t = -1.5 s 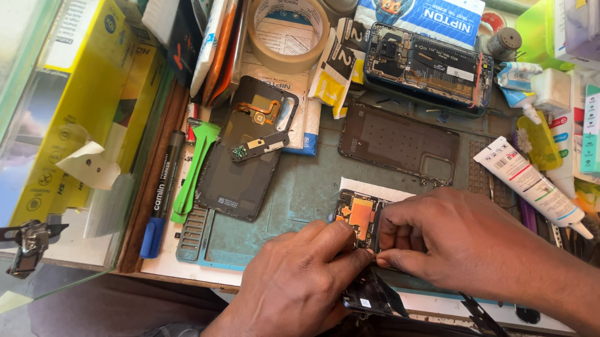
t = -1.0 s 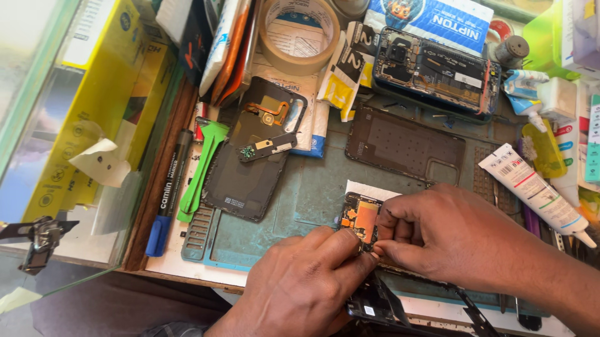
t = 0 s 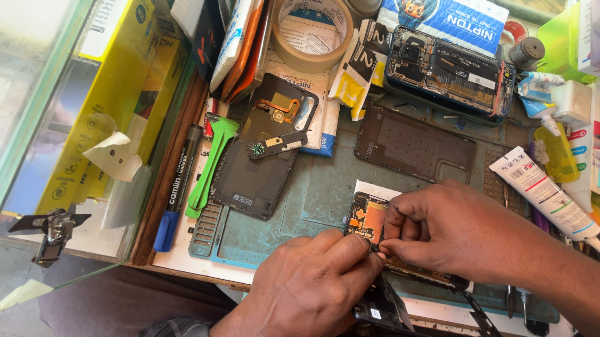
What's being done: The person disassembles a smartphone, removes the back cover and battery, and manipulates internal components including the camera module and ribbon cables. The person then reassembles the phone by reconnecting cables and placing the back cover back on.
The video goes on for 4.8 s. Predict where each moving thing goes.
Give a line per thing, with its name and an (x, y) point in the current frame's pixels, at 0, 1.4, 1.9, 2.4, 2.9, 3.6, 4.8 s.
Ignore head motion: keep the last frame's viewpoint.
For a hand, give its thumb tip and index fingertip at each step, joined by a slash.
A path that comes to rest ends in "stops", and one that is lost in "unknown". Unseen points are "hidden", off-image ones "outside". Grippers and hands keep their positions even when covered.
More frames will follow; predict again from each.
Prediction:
left hand: (356, 293)/(379, 259) (366, 284)/(372, 262) (365, 287)/(371, 264) (365, 283)/(373, 261) (361, 292)/(370, 267) (365, 281)/(369, 262) (365, 283)/(373, 258)

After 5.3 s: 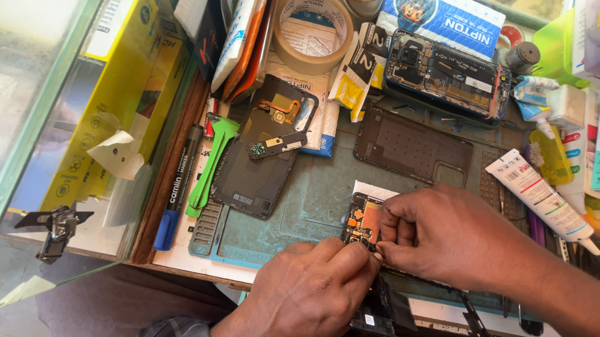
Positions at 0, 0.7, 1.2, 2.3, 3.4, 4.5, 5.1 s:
opened black smartphone: (390, 234) (391, 235) (390, 234) (396, 230) (398, 231) (413, 243) (414, 246)
black phone rear frame: (401, 309) (402, 310) (401, 309) (399, 308) (398, 300) (410, 245) hidden
left hand: (359, 291)/(368, 262) (359, 290)/(372, 259) (358, 293)/(367, 263) (358, 286)/(371, 257) (350, 296)/(363, 267) (395, 270)/(366, 211) (371, 241)/(358, 197)
right hand: (376, 252)/(397, 248) (376, 253)/(399, 249) (380, 251)/(395, 245) (416, 279)/(389, 249) (417, 275)/(389, 246) (470, 265)/(468, 237) (433, 253)/(445, 212)

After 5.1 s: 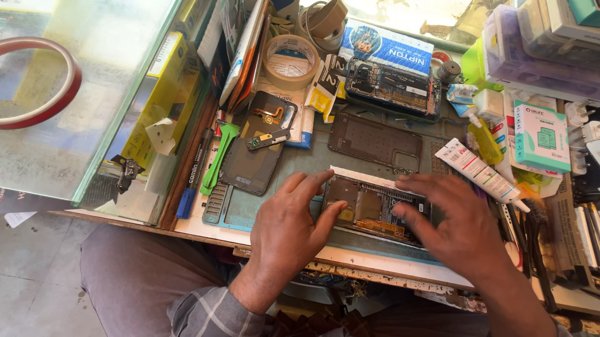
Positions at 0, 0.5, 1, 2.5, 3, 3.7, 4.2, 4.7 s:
opened black smartphone: (377, 209) (374, 208) (375, 203) (367, 198) (369, 196) (373, 198) (365, 189) (373, 197)
left hand: (341, 204)/(329, 173) (326, 202)/(328, 175) (324, 203)/(318, 166) (299, 177)/(380, 165) (298, 176)/(379, 166) (359, 163)/(386, 165) (341, 158)/(352, 144) (382, 195)/(371, 166)
right hand: (395, 216)/(400, 184) (381, 247)/(380, 174) (386, 243)/(381, 163) (374, 244)/(383, 181) (374, 243)/(375, 188) (378, 246)/(374, 189) (389, 242)/(387, 208) (398, 259)/(398, 219)

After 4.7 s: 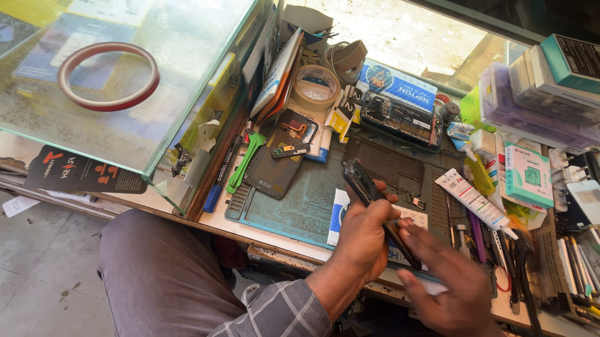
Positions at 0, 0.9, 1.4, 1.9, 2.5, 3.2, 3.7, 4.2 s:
opened black smartphone: (381, 212) (391, 331) outside outside (344, 334) (335, 315) (330, 297) (332, 283)
left hand: (389, 210)/(379, 184) outside outside outside outside/(365, 324) outside/(379, 274) (323, 313)/(368, 240) (336, 302)/(370, 221)
right hand: (403, 267)/(406, 229) (404, 312)/(383, 311) (423, 321)/(386, 299) (418, 328)/(378, 307) (395, 322)/(364, 320) (369, 334)/(350, 334) (368, 335)/outside (372, 324)/(348, 328)

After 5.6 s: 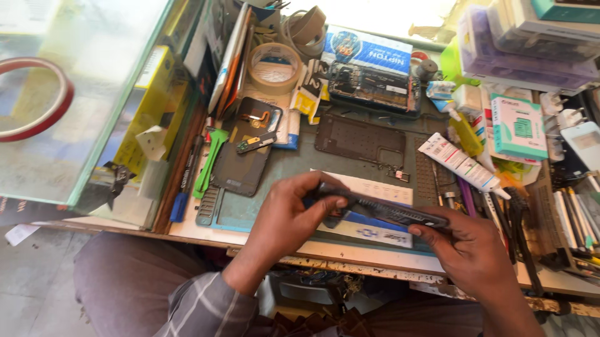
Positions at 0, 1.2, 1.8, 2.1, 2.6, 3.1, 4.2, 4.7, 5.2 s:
opened black smartphone: (380, 208) (373, 214) (376, 214) (378, 216) (374, 215) (362, 212) (373, 207) (397, 218) (399, 217)
left hand: (340, 202)/(342, 193) (366, 220)/(355, 211) (364, 221)/(354, 210) (364, 219)/(354, 210) (366, 219)/(354, 209) (329, 211)/(333, 199) (347, 219)/(348, 173) (365, 221)/(375, 203) (368, 214)/(381, 198)
right hand: (417, 232)/(414, 215) (385, 235)/(387, 203) (385, 236)/(388, 207) (403, 238)/(397, 217) (395, 232)/(391, 214) (392, 233)/(393, 207) (394, 221)/(391, 201) (422, 237)/(414, 202) (464, 234)/(448, 215)

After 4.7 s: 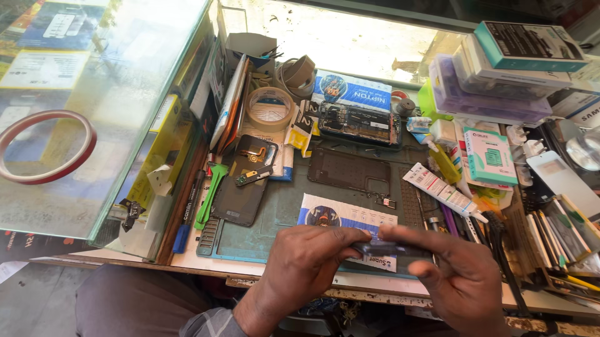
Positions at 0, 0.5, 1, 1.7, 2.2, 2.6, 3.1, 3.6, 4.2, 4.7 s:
opened black smartphone: (384, 249) (387, 247) (376, 244) (358, 244) (349, 243) (343, 240) (342, 236) (341, 236) (328, 234) (346, 237)
left hand: (355, 253)/(363, 236) (358, 246)/(369, 230) (334, 245)/(334, 241) (337, 253)/(342, 237) (338, 250)/(341, 237) (333, 247)/(336, 233) (333, 241)/(335, 224) (336, 242)/(333, 235) (320, 240)/(319, 233) (327, 239)/(321, 234)
right hand: (408, 266)/(399, 233) (445, 262)/(431, 243) (403, 269)/(399, 246) (377, 269)/(377, 240) (362, 259)/(363, 239) (356, 254)/(359, 236) (350, 248)/(355, 230) (349, 250)/(356, 236) (337, 248)/(340, 231) (357, 257)/(362, 229)

